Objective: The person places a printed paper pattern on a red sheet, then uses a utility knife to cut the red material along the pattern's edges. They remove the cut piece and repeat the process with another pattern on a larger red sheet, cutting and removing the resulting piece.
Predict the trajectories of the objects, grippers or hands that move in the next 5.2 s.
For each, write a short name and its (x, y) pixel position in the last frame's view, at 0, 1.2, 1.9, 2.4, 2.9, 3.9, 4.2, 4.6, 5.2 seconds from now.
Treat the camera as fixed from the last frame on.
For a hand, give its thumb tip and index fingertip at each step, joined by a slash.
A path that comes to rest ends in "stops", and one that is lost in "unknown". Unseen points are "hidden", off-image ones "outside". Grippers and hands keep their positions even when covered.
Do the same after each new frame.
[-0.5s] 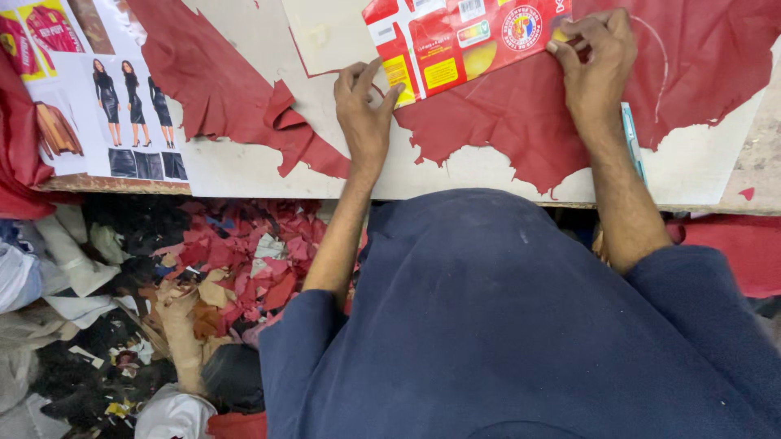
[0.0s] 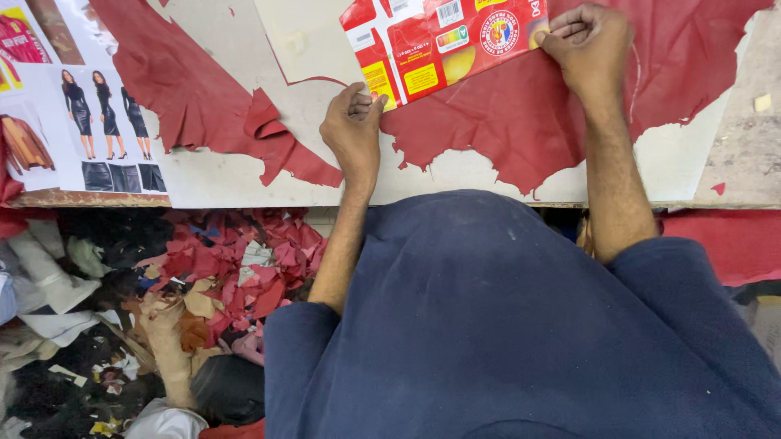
red and yellow printed paper pattern: (442, 43) (446, 37) (456, 32) (459, 34) (459, 38) outside outside outside outside
turquoise utility knife: (609, 137) (609, 137) (671, 126) (464, 85) (486, 86) (561, 52) (547, 17) (538, 16) (560, 69)
tapered red leather piece: hidden hidden hidden hidden hidden (420, 24) (420, 24) (420, 24) (439, 44)
large cream paper pattern: (303, 39) (303, 39) (303, 39) (303, 39) (303, 39) (303, 39) (303, 39) (303, 39) outside
left hand: (382, 99)/(363, 86) (418, 90)/(484, 57) (422, 70)/(499, 59) (392, 89)/(498, 59) (394, 95)/(499, 62) outside outside outside outside
right hand: (545, 36)/(555, 29) (616, 161)/(646, 140) (647, 128)/(655, 120) (423, 119)/(407, 110) (446, 120)/(435, 110) (546, 54)/(566, 40) (536, 30)/(556, 31) (531, 24)/(551, 19) (574, 61)/(561, 56)

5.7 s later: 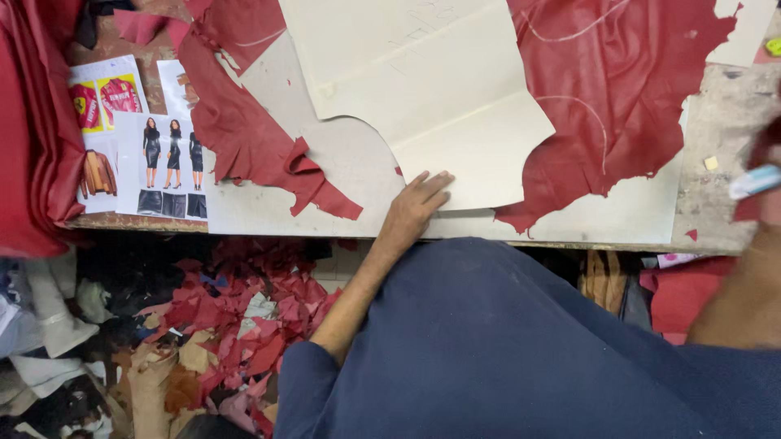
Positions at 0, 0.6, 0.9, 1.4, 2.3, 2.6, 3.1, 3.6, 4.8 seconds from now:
turquoise utility knife: (763, 180) (604, 114) (556, 80) (527, 103) (539, 119) (533, 118) (536, 119) (538, 121) (584, 131)
tapered red leather piece: (764, 165) (517, 92) (487, 59) (436, 97) (444, 105) (438, 110) (439, 124) (435, 112) (431, 125)
large cream paper pattern: (415, 88) (415, 137) (457, 173) stops
left hand: (434, 198)/(445, 191) (441, 119)/(449, 85) (498, 59)/(523, 41) (371, 115)/(357, 111) (361, 132)/(360, 101) (379, 148)/(394, 144) (393, 142)/(401, 136) (442, 126)/(404, 88) (390, 127)/(348, 102)
right hand: (758, 140)/(769, 144) (577, 124)/(607, 125) (556, 62)/(570, 65) (525, 118)/(504, 103) (522, 130)/(516, 126) (521, 128)/(515, 121) (523, 125)/(518, 118) (523, 125)/(518, 118) (454, 105)/(474, 55)

